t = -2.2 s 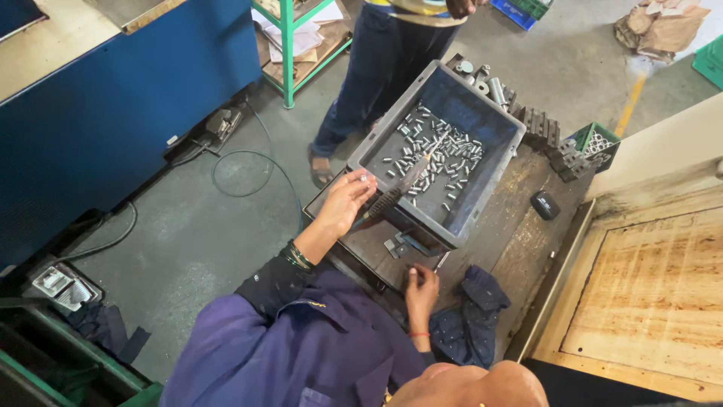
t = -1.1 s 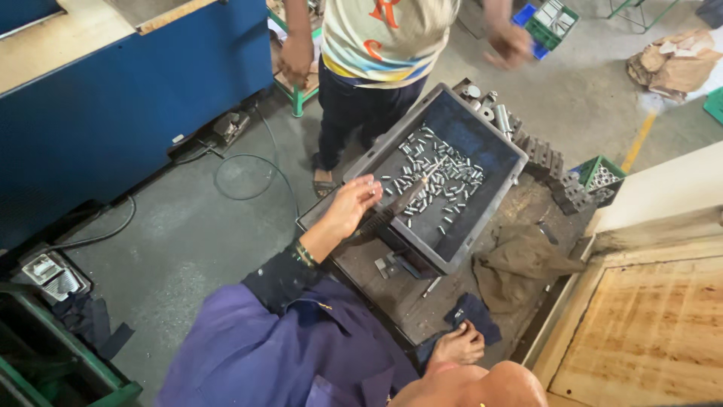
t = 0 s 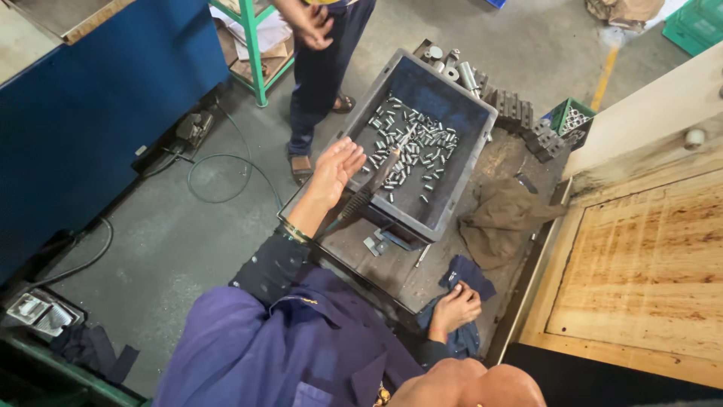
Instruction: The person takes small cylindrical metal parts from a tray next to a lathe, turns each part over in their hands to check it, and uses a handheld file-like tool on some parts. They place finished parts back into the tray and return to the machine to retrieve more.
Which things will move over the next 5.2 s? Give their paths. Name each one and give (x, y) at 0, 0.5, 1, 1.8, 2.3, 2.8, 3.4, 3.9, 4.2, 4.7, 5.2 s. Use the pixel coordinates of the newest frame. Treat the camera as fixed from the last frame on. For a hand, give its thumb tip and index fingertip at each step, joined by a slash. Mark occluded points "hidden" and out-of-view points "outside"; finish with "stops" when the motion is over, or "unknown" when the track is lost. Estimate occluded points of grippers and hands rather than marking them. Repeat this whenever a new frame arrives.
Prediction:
dark blue dotted cloth: (461, 300) (464, 290) (460, 300) (436, 313) stops
dark sliding lathe door with window and bar handle: (610, 381) (610, 381) (610, 381) (610, 381) (610, 381) outside outside outside outside outside outside
left hand: (347, 148)/(349, 139) (276, 168)/(254, 148) (306, 155)/(286, 129) (407, 360)/(401, 360) outside outside outside outside outside outside outside
right hand: (475, 320)/(480, 323) (461, 279)/(465, 279) (462, 285)/(478, 283) outside outside outside outside outside outside outside outside

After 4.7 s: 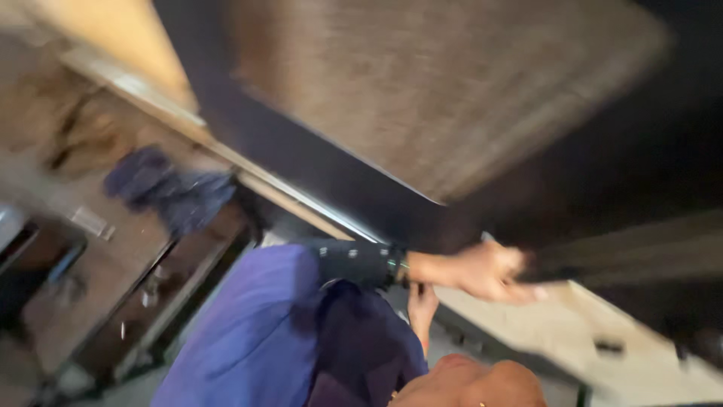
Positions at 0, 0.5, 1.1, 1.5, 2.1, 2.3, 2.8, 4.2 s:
small cylindrical metal bushing: (487, 237) (491, 219) (493, 227) (495, 225) (494, 224) (493, 223) (492, 223) (465, 245)
dark sliding lathe door with window and bar handle: (452, 119) (420, 78) (427, 85) (425, 82) (424, 92) (426, 94) (425, 91) (351, 125)
left hand: (535, 300)/(501, 281) (510, 288)/(510, 267) (517, 291)/(526, 268) (513, 294)/(528, 269) (540, 278)/(547, 243) (542, 278)/(543, 246) (545, 280)/(515, 256) (514, 298)/(490, 289)
right hand: (412, 272)/(419, 268) (437, 249)/(444, 243) (451, 262)/(459, 256) (453, 265)/(463, 259) (450, 274)/(460, 266) (450, 276)/(460, 268) (447, 277)/(458, 269) (387, 332)/(398, 325)

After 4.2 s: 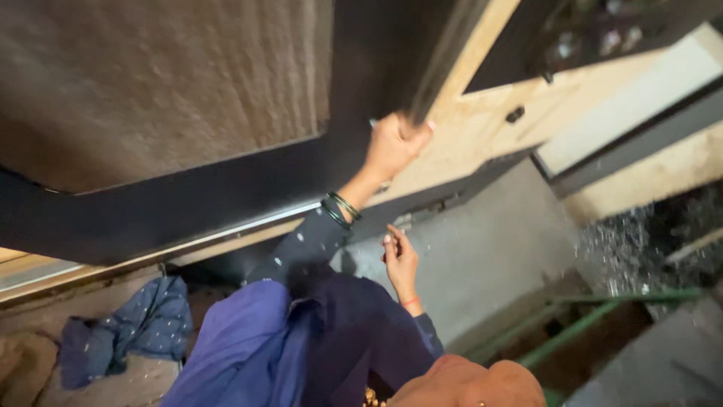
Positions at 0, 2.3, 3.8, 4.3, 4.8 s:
small cylindrical metal bushing: (373, 123) hidden (255, 6) (256, 18) (295, 57)
dark sliding lathe door with window and bar handle: (203, 113) hidden (39, 148) stops
left hand: (433, 125)/(415, 136) outside (239, 3)/(267, 14) (239, 12)/(267, 25) (287, 47)/(285, 61)
right hand: (387, 238)/(389, 227) (415, 117)/(438, 101) (417, 121)/(439, 109) (413, 118)/(434, 108) (416, 123)/(438, 117)

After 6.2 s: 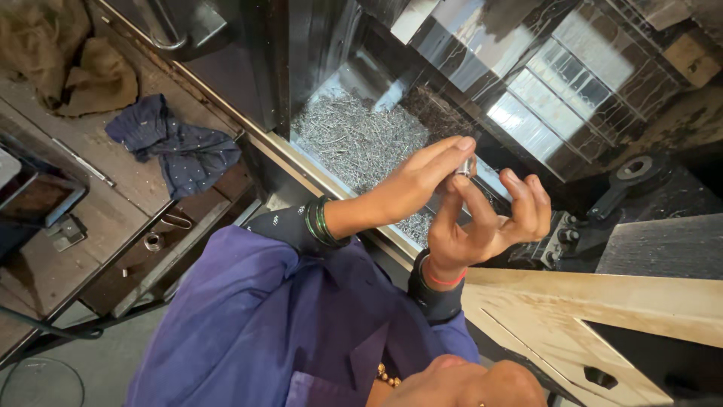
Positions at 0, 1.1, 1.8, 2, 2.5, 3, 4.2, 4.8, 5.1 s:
small cylindrical metal bushing: (467, 167) (467, 186) (463, 190) (462, 191) (381, 161) (289, 127) (54, 143) outside outside
left hand: (461, 147)/(470, 168) (466, 171)/(479, 182) (463, 180)/(464, 203) (464, 182)/(463, 204) (445, 143)/(442, 165) (279, 118)/(282, 111) (36, 137)/(51, 129) outside outside
right hand: (471, 289)/(492, 319) (459, 184)/(482, 183) (451, 187)/(476, 178) (450, 187)/(475, 180) (438, 167)/(451, 168) (285, 140)/(290, 130) (43, 159)/(55, 148) (129, 195)/(125, 176) (94, 194)/(94, 181)

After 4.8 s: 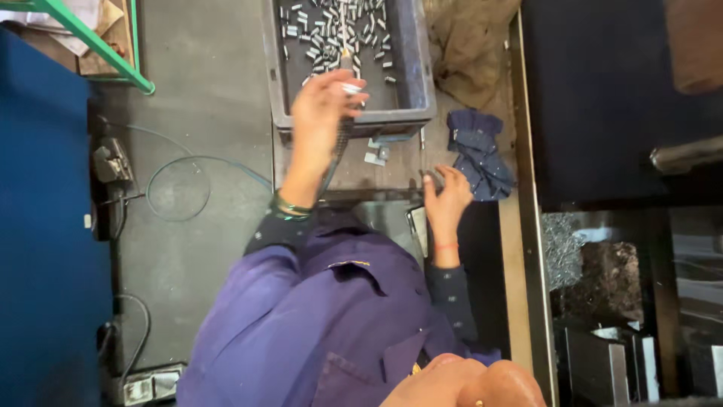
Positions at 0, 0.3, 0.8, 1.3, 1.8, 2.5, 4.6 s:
small cylindrical metal bushing: (351, 89) (263, 136) (236, 182) (134, 216) (153, 203) (165, 175) hidden
air blow gun with long nozzle and hose: (345, 102) (345, 102) (342, 74) (265, 244) (264, 230) (284, 219) (356, 127)
left hand: (339, 89)/(347, 80) (256, 130)/(256, 118) (227, 179)/(225, 168) (117, 214)/(106, 203) (124, 200)/(121, 193) (150, 164)/(140, 161) (138, 130)/(143, 133)
right hand: (429, 178)/(441, 166) (409, 156)/(414, 148) (328, 104)/(344, 85) (298, 240)/(273, 222) (302, 234)/(274, 217) (311, 235)/(291, 211) (354, 336)/(340, 318)

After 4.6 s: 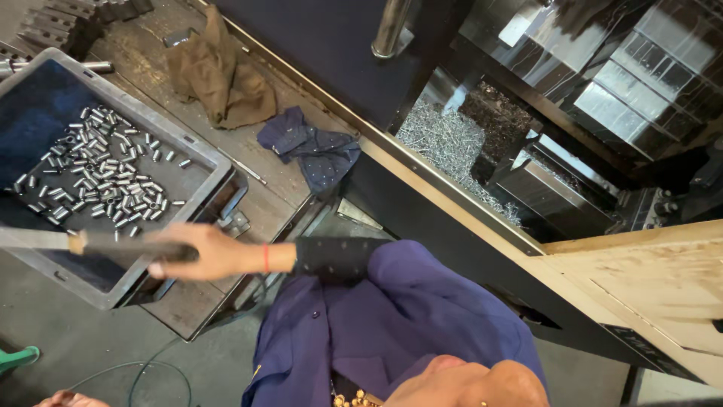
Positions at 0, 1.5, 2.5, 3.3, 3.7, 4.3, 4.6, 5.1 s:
small cylindrical metal bushing: hidden (135, 326) (150, 225) (115, 257) (131, 253) (139, 250) (149, 242) (120, 252)
thin steel gauge rod: (246, 170) (238, 167) (238, 196) (179, 253) (176, 253) (188, 247) (191, 245) (256, 160)
air blow gun with long nozzle and hose: (119, 246) (95, 213) stops
left hand: outside (110, 335)/(123, 322) (120, 230)/(153, 210) (72, 270)/(126, 244) (93, 268)/(137, 242) (118, 258)/(142, 231) (117, 250)/(146, 222) (90, 263)/(127, 233)
right hand: (335, 363)/(302, 369) (234, 191)/(229, 174) (269, 208)/(254, 191) (223, 255)/(197, 237) (219, 256)/(193, 237) (225, 255)/(203, 244) (227, 252)/(205, 244) (251, 164)/(250, 148)

